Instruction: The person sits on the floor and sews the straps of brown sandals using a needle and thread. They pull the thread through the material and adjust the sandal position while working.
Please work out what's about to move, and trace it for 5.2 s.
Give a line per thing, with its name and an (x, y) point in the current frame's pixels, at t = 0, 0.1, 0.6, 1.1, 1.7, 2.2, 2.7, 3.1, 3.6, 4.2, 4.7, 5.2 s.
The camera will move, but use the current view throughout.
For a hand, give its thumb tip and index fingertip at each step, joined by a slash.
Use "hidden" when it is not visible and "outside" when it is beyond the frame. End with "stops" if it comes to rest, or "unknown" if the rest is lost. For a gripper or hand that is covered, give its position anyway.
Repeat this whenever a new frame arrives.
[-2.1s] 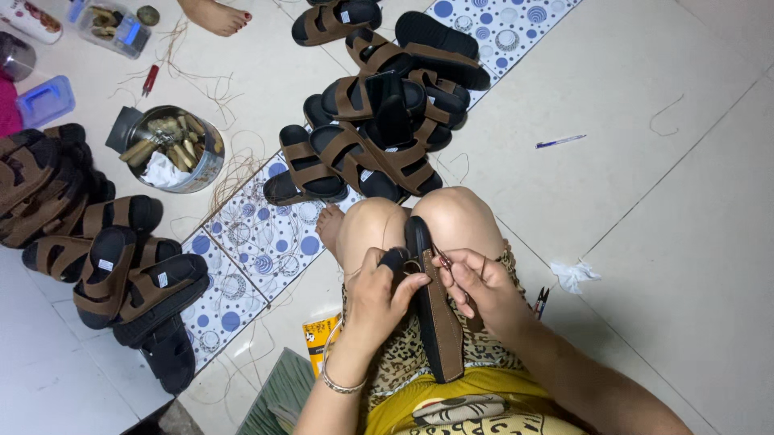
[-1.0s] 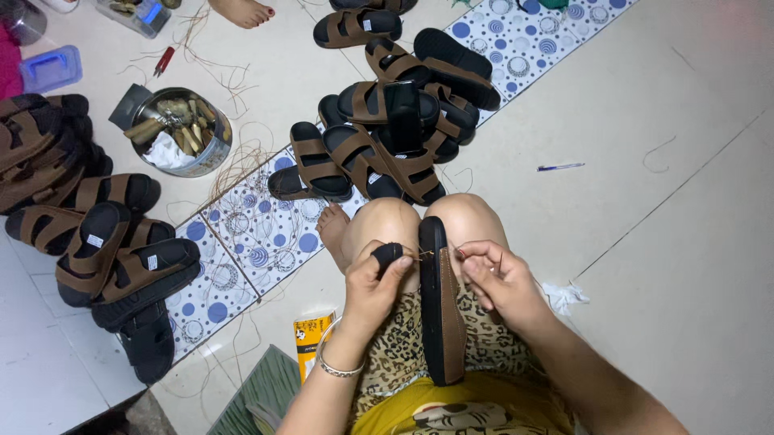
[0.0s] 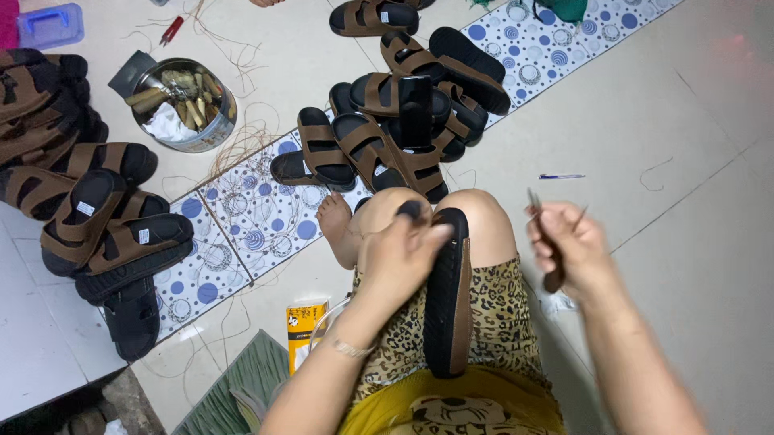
brown sandal with black sole: (447, 294) (447, 298) (374, 201) (405, 255) (333, 209) (40, 197) stops
brown sandal with black sole: (369, 153) (369, 153) (369, 153) (369, 153) (369, 153) (369, 153) (369, 153) (369, 153) (371, 148) (477, 92) (478, 324) (419, 298)
red thread snips: (538, 215) (512, 243) (541, 251) (516, 246) (523, 241) (507, 244) (537, 219) (509, 233) (491, 251) stops
wooden-handled sewing awl: (556, 271) (529, 297) (555, 306) (530, 303) (530, 299) (515, 306) (534, 264) (529, 230) (418, 196) (511, 175) (602, 293) (585, 305)
left hand: (447, 227)/(424, 222) (488, 225)/(447, 223) (302, 211)/(287, 170) (306, 295)/(302, 268) (286, 292)/(287, 288) (214, 229)/(223, 231) (370, 253)/(387, 266) (359, 259)/(379, 275) unknown
right hand: (544, 212)/(534, 210) (524, 238)/(509, 243) (556, 254)/(540, 253) (526, 248)/(510, 244) (521, 249)/(512, 251) (502, 253)/(497, 253) (535, 209)/(524, 217) (511, 221)/(519, 228) (406, 194)/(409, 196) (490, 175)/(503, 184) (582, 298)/(557, 277) (574, 253)/(579, 226)

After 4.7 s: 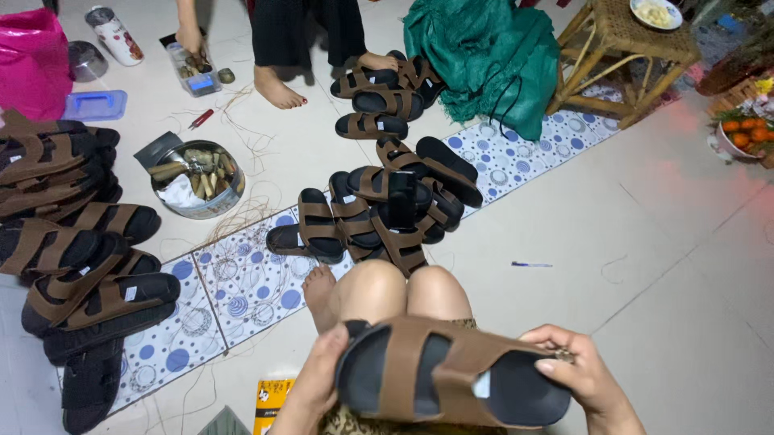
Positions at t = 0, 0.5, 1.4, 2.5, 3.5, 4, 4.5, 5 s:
brown sandal with black sole: (450, 375) (399, 349) (424, 316) (430, 318) (423, 312) stops
wooden-handled sewing awl: (556, 355) (546, 370) (479, 376) (471, 383) (466, 371) (454, 355) (476, 375) (464, 369)
left hand: (341, 326)/(365, 332) (336, 354)/(339, 345) (371, 342)/(368, 320) (441, 391)/(425, 316) (435, 387)/(420, 313) (438, 371)/(409, 357) (449, 393)/(416, 363) (442, 385)/(412, 366)
right hand: (540, 358)/(520, 341) (533, 320)/(537, 298) (481, 387)/(457, 361) (488, 405)/(456, 370) (473, 394)/(446, 367) (452, 357)/(435, 348) (479, 377)/(455, 365) (468, 374)/(445, 361)

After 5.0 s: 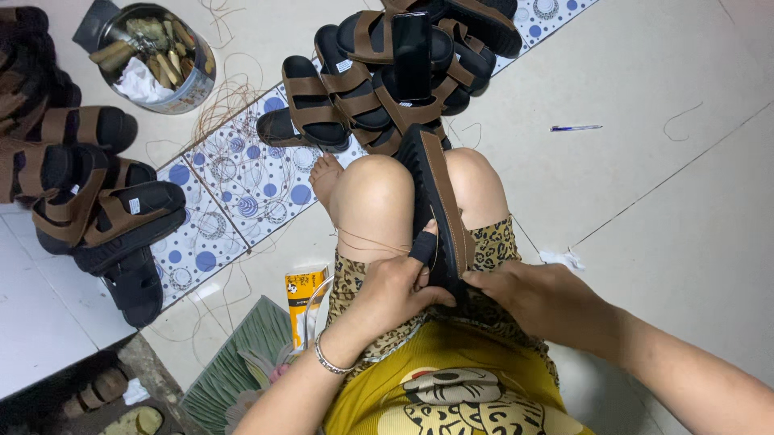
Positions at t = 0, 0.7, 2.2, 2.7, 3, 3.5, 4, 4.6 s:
wooden-handled sewing awl: (490, 285) (453, 264) (465, 269) (496, 275) (488, 281) (479, 281) (465, 272) (483, 279)
brown sewing thread: (370, 240) (369, 237) (417, 193) (373, 224) (379, 215) (380, 226) (378, 230) (367, 247)
left hand: (464, 307)/(427, 287) (456, 284)/(421, 270) (346, 261)/(348, 245) (420, 278)/(408, 269) (418, 274)/(409, 243) (432, 288)/(420, 262) (423, 279)/(400, 250) (429, 283)/(411, 239)
right hand: (495, 289)/(468, 277) (453, 271)/(452, 263) (459, 281)/(458, 254) (502, 284)/(479, 264) (493, 293)/(473, 269) (492, 294)/(466, 270) (463, 280)/(463, 264) (487, 288)/(461, 267)

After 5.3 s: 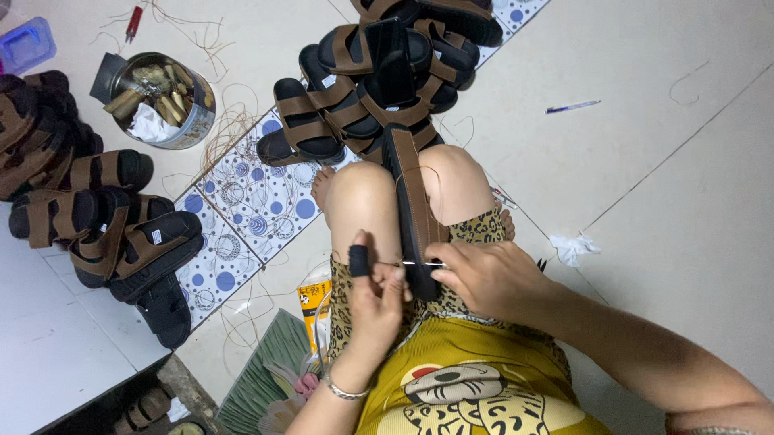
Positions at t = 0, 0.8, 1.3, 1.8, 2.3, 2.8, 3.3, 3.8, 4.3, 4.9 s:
brown sandal with black sole: (414, 211) (415, 212) (415, 212) (415, 212) (415, 207) (413, 204) (410, 196) (414, 207) stops
wooden-handled sewing awl: (438, 265) (526, 264) (675, 261) (571, 264) (467, 267) (464, 262) (431, 252) (446, 259) (524, 255) (493, 251)
brown sewing thread: (389, 263) (378, 263) (375, 266) (374, 253) (407, 266) (412, 265) (406, 255) (411, 263) (409, 255) (438, 267)
left hand: (399, 270)/(374, 239) (331, 264)/(306, 234) (327, 270)/(320, 250) (331, 256)/(303, 223) (431, 283)/(404, 215) (434, 283)/(407, 215) (431, 271)/(404, 206) (401, 268)/(408, 258) (424, 285)/(412, 280) (459, 326)/(429, 346)
right hand: (438, 269)/(426, 252) (494, 274)/(496, 272) (652, 260)/(630, 265) unknown

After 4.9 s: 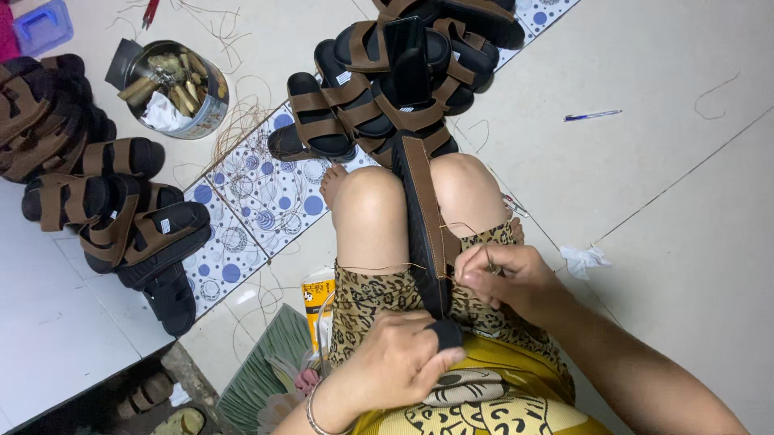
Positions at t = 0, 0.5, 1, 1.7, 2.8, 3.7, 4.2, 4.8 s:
brown sandal with black sole: (424, 221) (424, 221) (424, 221) (424, 221) (424, 221) (415, 202) (423, 210) (421, 206)
wooden-handled sewing awl: (499, 271) (493, 313) (668, 214) hidden (474, 268) (462, 266) (462, 262) (542, 259)
brown sewing thread: (443, 284) (442, 289) (416, 274) (388, 241) (411, 262) (435, 211) (417, 269) (458, 261)
left hand: (461, 348)/(429, 365) (457, 368)/(439, 368) (399, 290)/(398, 300) (295, 191)/(311, 176) (419, 277)/(402, 217) (437, 285)/(413, 217) (409, 277)/(401, 271) (393, 260)/(388, 254)
right hand: (465, 279)/(466, 290) (465, 293)/(465, 306) (676, 168)/(683, 166) (469, 325)/(462, 331) (493, 280)/(448, 255) (486, 279)/(444, 255) (457, 270)/(441, 241) (527, 264)/(489, 244)

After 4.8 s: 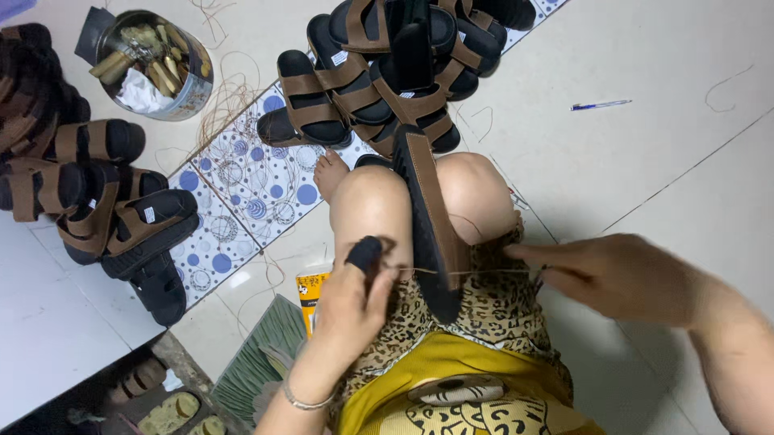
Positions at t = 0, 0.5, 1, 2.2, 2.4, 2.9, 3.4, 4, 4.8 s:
wooden-handled sewing awl: (554, 273) (515, 272) (663, 163) (549, 205) (528, 224) (477, 272) (453, 264) (463, 266) (487, 276)
brown sewing thread: (466, 273) (412, 271) (423, 271) (377, 262) (374, 255) (454, 223) (454, 223) (418, 274) (415, 275)
left hand: (397, 274)/(392, 267) (462, 316)/(452, 333) (401, 289)/(397, 288) (278, 211)/(283, 225) (314, 222)/(303, 208) (434, 301)/(417, 229) (441, 293)/(416, 229) (401, 277)/(405, 271) (418, 289)/(407, 255)
right hand: (538, 279)/(498, 254) (483, 282)/(468, 286) (634, 152)/(627, 155) (518, 204)/(525, 182) (506, 259)/(483, 216) (491, 281)/(452, 258) (458, 274)/(451, 261) (456, 277)/(450, 250) (489, 277)/(456, 257)

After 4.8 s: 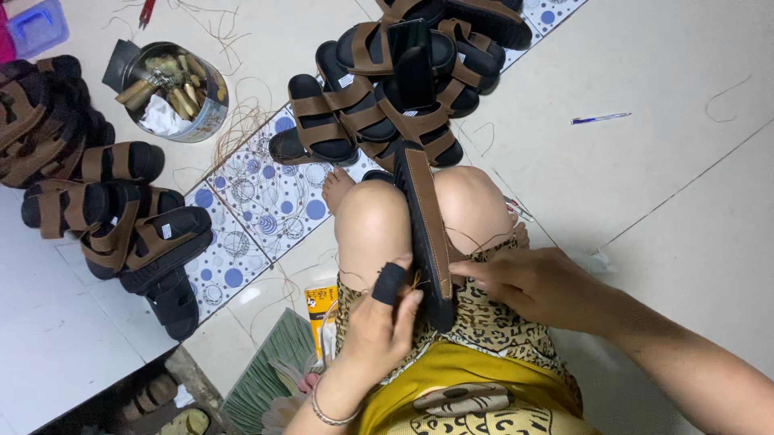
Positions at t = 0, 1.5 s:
wooden-handled sewing awl: (484, 282) (570, 267)
brown sewing thread: (415, 282) (465, 268)
left hand: (417, 295)/(406, 262) (373, 287)/(375, 262)
right hand: (486, 283)/(453, 264) (549, 274)/(516, 249)

